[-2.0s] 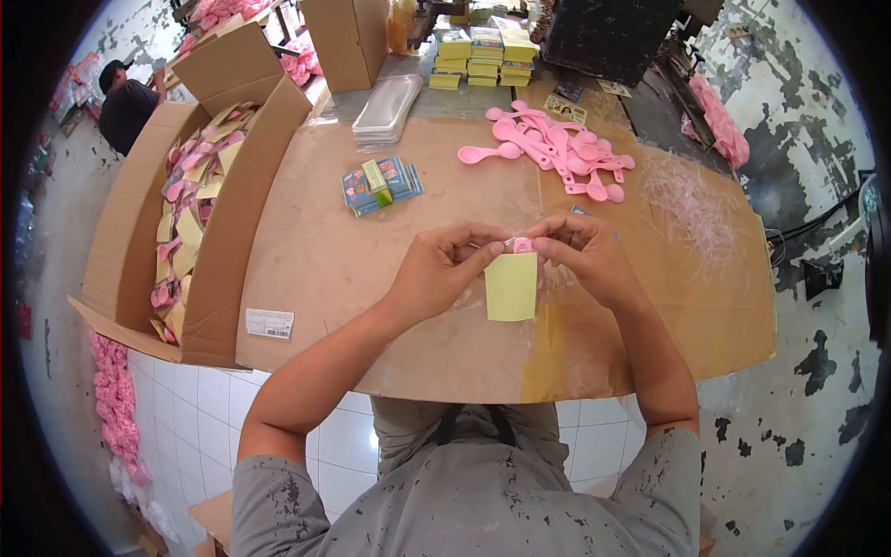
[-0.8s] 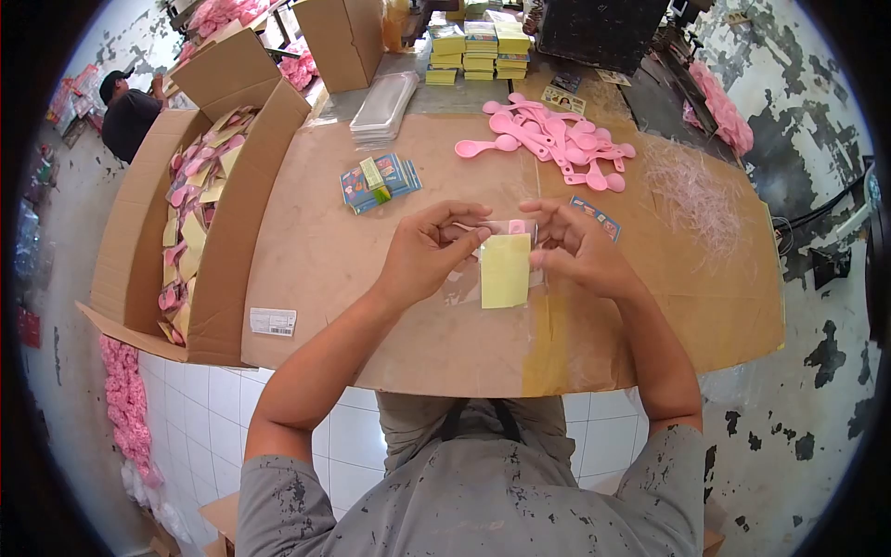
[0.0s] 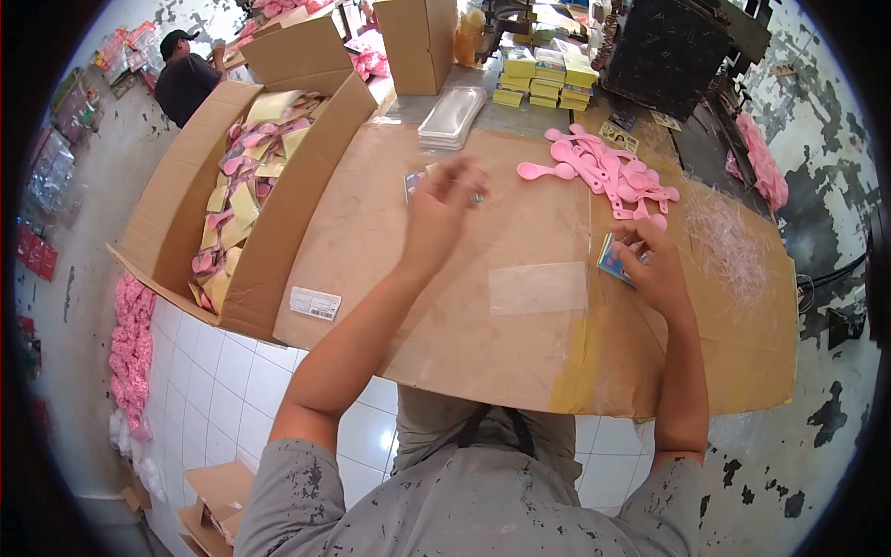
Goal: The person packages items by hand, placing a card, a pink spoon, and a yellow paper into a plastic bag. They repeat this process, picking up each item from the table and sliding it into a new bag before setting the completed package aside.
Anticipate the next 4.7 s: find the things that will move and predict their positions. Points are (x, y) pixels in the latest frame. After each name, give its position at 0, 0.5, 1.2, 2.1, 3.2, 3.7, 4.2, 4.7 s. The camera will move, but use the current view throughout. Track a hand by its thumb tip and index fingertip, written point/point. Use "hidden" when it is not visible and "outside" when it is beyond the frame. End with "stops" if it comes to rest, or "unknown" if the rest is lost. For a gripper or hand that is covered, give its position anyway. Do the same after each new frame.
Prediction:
clear plastic bag: (537, 288) (535, 279) (515, 287) (535, 302) (537, 303) (547, 298) (562, 301) (570, 297)
blue picture card with yellow back: (617, 259) (629, 258) (598, 248) (544, 300) (542, 302) (537, 312) (560, 314) (563, 307)
pink plastic spoon: hidden hidden hidden hidden (605, 246) (549, 294) (560, 317) (564, 305)
left hand: (479, 176)/(476, 161) (535, 271)/(534, 256) (545, 254)/(547, 263) (552, 273)/(553, 274) (556, 276)/(560, 268) (560, 267)/(568, 271) (562, 281)/(573, 251) (575, 323)/(593, 257)
right hand: (616, 250)/(618, 230) (650, 257)/(656, 249) (610, 247)/(608, 226) (576, 278)/(568, 261) (610, 242)/(623, 199) (592, 262)/(595, 229) (596, 284)/(601, 276) (607, 263)/(616, 247)

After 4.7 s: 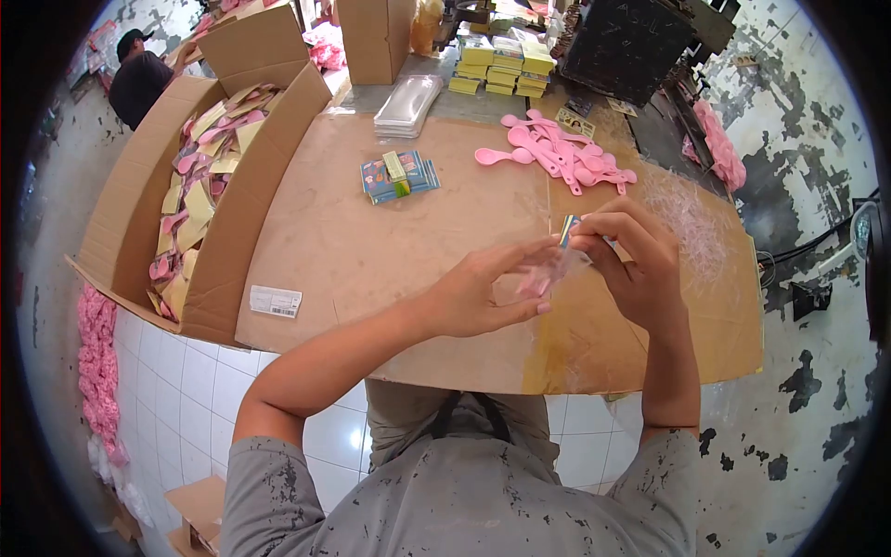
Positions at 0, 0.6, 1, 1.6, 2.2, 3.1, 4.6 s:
clear plastic bag: (540, 276) (523, 296) (521, 301) (525, 272) (526, 272) (530, 278) hidden
blue picture card with yellow back: (533, 285) (520, 307) (518, 314) (525, 279) (526, 275) (530, 278) hidden
pink plastic spoon: (533, 284) hidden hidden hidden (525, 309) (529, 314) hidden
thin peel-off strip: hidden hidden (552, 248) (698, 228) hidden hidden hidden
left hand: (544, 302)/(559, 236) (521, 268)/(536, 225) (522, 278)/(539, 229) (514, 235)/(524, 219) (515, 240)/(523, 234) (512, 249)/(524, 240) (401, 126)/(411, 108)
right hand: (576, 240)/(584, 224) (556, 236)/(553, 218) (588, 205)/(598, 200) (694, 234)/(699, 204) (548, 246)/(543, 236) (553, 253)/(545, 234) (531, 277)/(522, 265)

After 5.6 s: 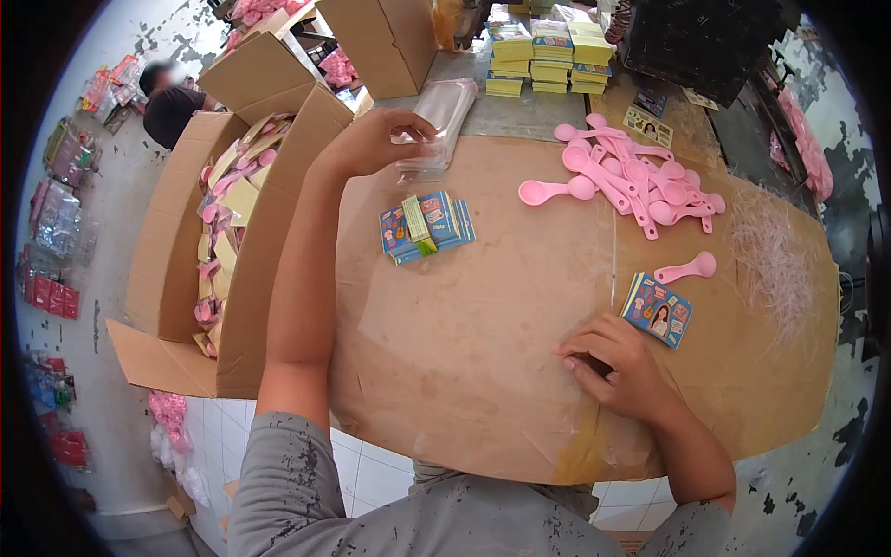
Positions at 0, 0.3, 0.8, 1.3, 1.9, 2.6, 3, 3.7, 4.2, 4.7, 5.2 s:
small stack of clear plastic bags: hidden hidden hidden hidden (438, 123) (438, 122) (439, 122) (523, 318) (539, 429) (512, 422) (512, 422)
blue picture card with yellow back: (657, 311) (657, 311) (657, 311) (657, 311) (657, 311) (657, 311) (657, 311) (657, 311) (657, 311) (659, 310) (586, 368)
left hand: (424, 153)/(431, 133) (424, 151)/(431, 134) (444, 147)/(429, 130) (441, 158)/(431, 128) (427, 151)/(426, 136) (422, 146)/(427, 133) (422, 147)/(419, 133) (452, 307)/(456, 284) (517, 398)/(514, 363) (545, 329)/(538, 306) (533, 313)/(535, 299)
right hand: (572, 365)/(569, 353) (572, 365)/(569, 353) (572, 365)/(569, 353) (572, 365)/(569, 355) (572, 366)/(569, 354) (574, 366)/(569, 354) (574, 367)/(569, 355) (587, 365)/(579, 356) (649, 322)/(654, 299) (679, 317)/(685, 297) (603, 365)/(595, 352)

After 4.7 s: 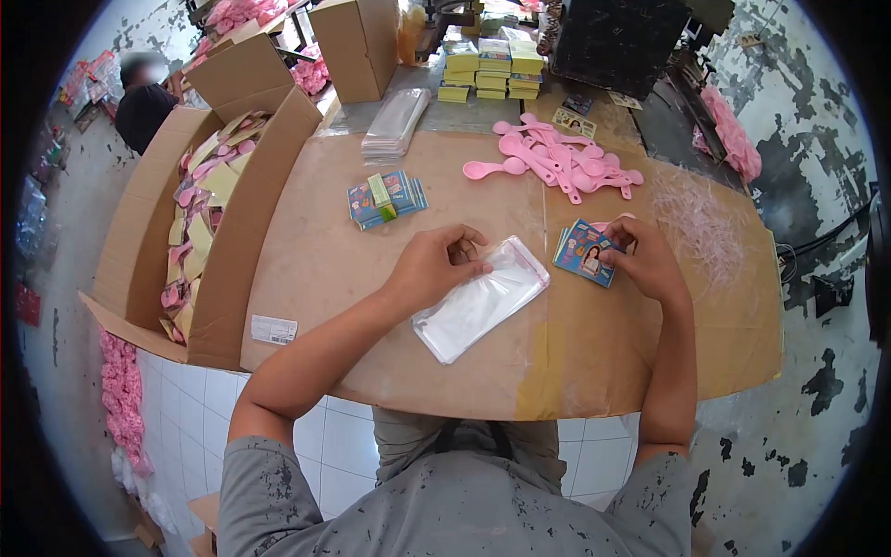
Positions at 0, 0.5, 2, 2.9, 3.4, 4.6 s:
clear plastic bag: (482, 297) (474, 285) (488, 295) (492, 304) (482, 310) (476, 318)
blue picture card with yellow back: (588, 253) (529, 298) (523, 267) (514, 292) (491, 310) (475, 328)
pink plastic spoon: (613, 223) (613, 223) (601, 220) (566, 243) (556, 249) (475, 322)
left hand: (491, 266)/(483, 251) (479, 251)/(480, 243) (500, 270)/(506, 253) (504, 284)/(514, 265) (504, 282)/(513, 247) (508, 276)/(517, 259)
right hand: (605, 256)/(609, 241) (543, 293)/(535, 282) (612, 228)/(600, 207) (578, 232)/(581, 196) (571, 238)/(581, 196) (533, 282)/(518, 255)

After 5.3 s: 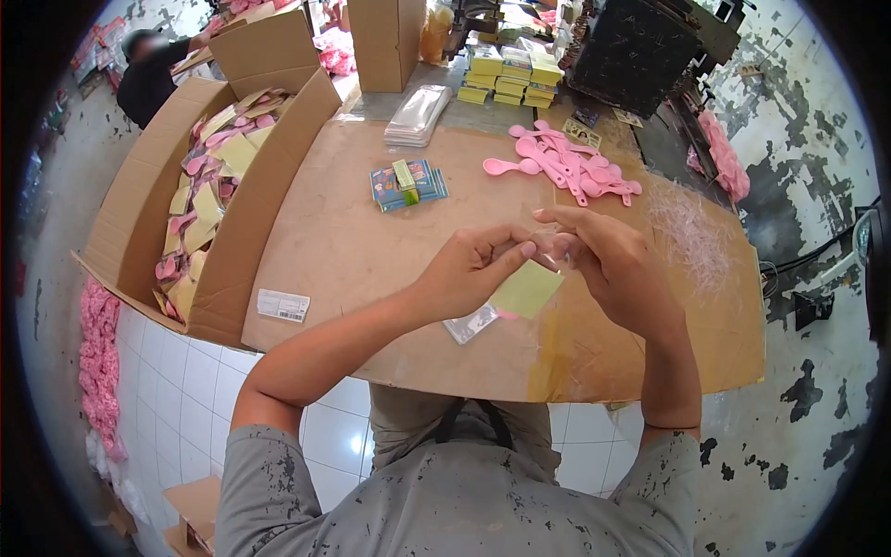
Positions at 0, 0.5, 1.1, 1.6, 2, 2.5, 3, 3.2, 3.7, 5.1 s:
clear plastic bag: (529, 283) (519, 292) (516, 301) (510, 303) (513, 303) (514, 302) (519, 286) (520, 281) (512, 284) (531, 282)
blue picture card with yellow back: (526, 290) (517, 301) (511, 313) (508, 315) (509, 314) (509, 314) (515, 295) (519, 286) (512, 292) (532, 281)
pink plastic spoon: (510, 312) (494, 327) (483, 335) (479, 338) (481, 338) (478, 335) (501, 328) (502, 326) (506, 322) (523, 317)
thin peel-off strip: hidden hidden hidden hidden hidden (565, 238) (728, 251) hidden hidden hidden
left hand: (533, 256)/(548, 240) (527, 257)/(537, 226) (525, 266)/(539, 236) (522, 276)/(537, 235) (524, 275)/(540, 232) (523, 275)/(540, 234) (522, 245)/(526, 206) (519, 236)/(529, 214) (503, 214)/(513, 219) (519, 255)/(529, 244)
right hand: (570, 246)/(550, 216) (552, 234)/(557, 221) (580, 217)/(584, 211) (551, 243)/(557, 236) (565, 244)/(571, 236) (577, 231)/(584, 221) (717, 252)/(732, 229) (694, 230)/(708, 205) (535, 276)/(528, 250) (560, 258)/(552, 250)

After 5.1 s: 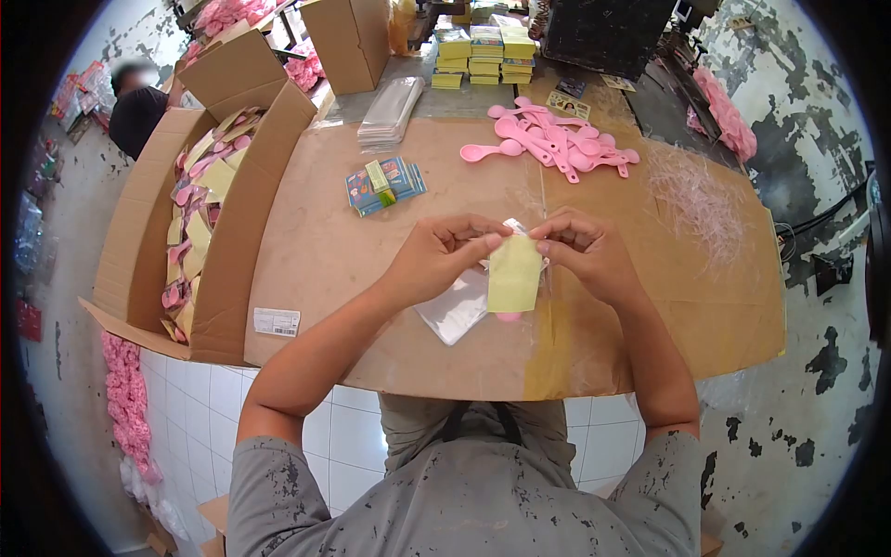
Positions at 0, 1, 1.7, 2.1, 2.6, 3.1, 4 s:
clear plastic bag: (514, 276) (252, 99) hidden hidden hidden hidden hidden
blue picture card with yellow back: (514, 274) (252, 100) hidden hidden hidden hidden hidden
clear plastic bag: hidden (482, 282) (487, 282) (487, 281) (479, 240) (486, 278) (490, 277)
blue picture card with yellow back: (580, 235) (580, 235) (586, 235) (576, 222) (550, 241) (540, 250) (481, 280)
left hand: (495, 249)/(508, 234) (314, 139)/(322, 114) (486, 259)/(480, 242) (480, 252)/(479, 244) (478, 225)/(474, 211) (502, 256)/(501, 222) (497, 259)/(505, 231)
right hand: (543, 246)/(534, 238) (592, 212)/(592, 185) (604, 227)/(605, 219) (593, 224)/(593, 213) (561, 234)/(557, 223) (552, 238)/(550, 217) (604, 158)/(594, 136)

